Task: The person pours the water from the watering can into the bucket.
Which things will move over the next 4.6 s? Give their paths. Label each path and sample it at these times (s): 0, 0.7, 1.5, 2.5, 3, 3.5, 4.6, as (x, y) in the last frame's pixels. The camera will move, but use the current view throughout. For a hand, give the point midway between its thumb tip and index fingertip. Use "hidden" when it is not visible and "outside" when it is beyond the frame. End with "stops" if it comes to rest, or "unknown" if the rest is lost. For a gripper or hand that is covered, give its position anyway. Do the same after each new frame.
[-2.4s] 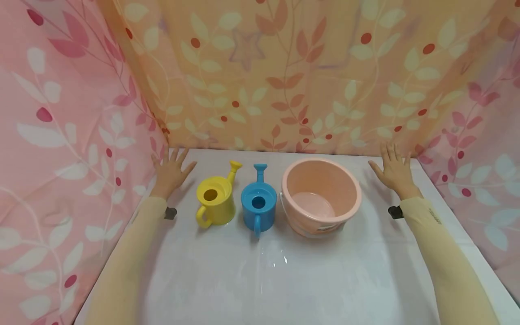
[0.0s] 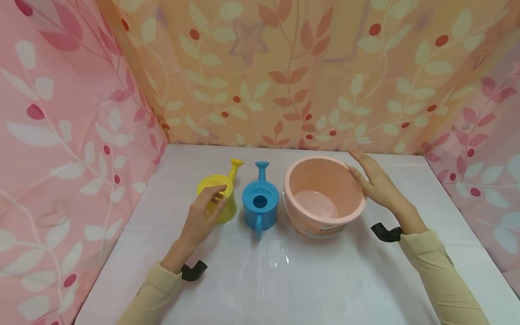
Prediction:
blue watering can: (260, 202) (260, 202) (260, 203) (258, 201) (256, 200) (254, 201) (247, 197)
left hand: (224, 195) (252, 225) (260, 228) (253, 219) (246, 216) (241, 216) (226, 211)
right hand: (351, 161) (337, 167) (336, 171) stops

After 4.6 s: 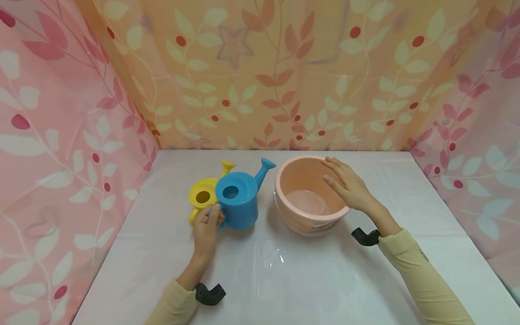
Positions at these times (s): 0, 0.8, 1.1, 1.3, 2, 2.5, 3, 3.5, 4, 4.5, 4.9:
blue watering can: (239, 199) (241, 198) (243, 196) (245, 195) (247, 192) (247, 190) stops
left hand: (217, 213) (215, 210) (216, 205) (217, 202) (220, 195) (220, 191) (221, 190) stops

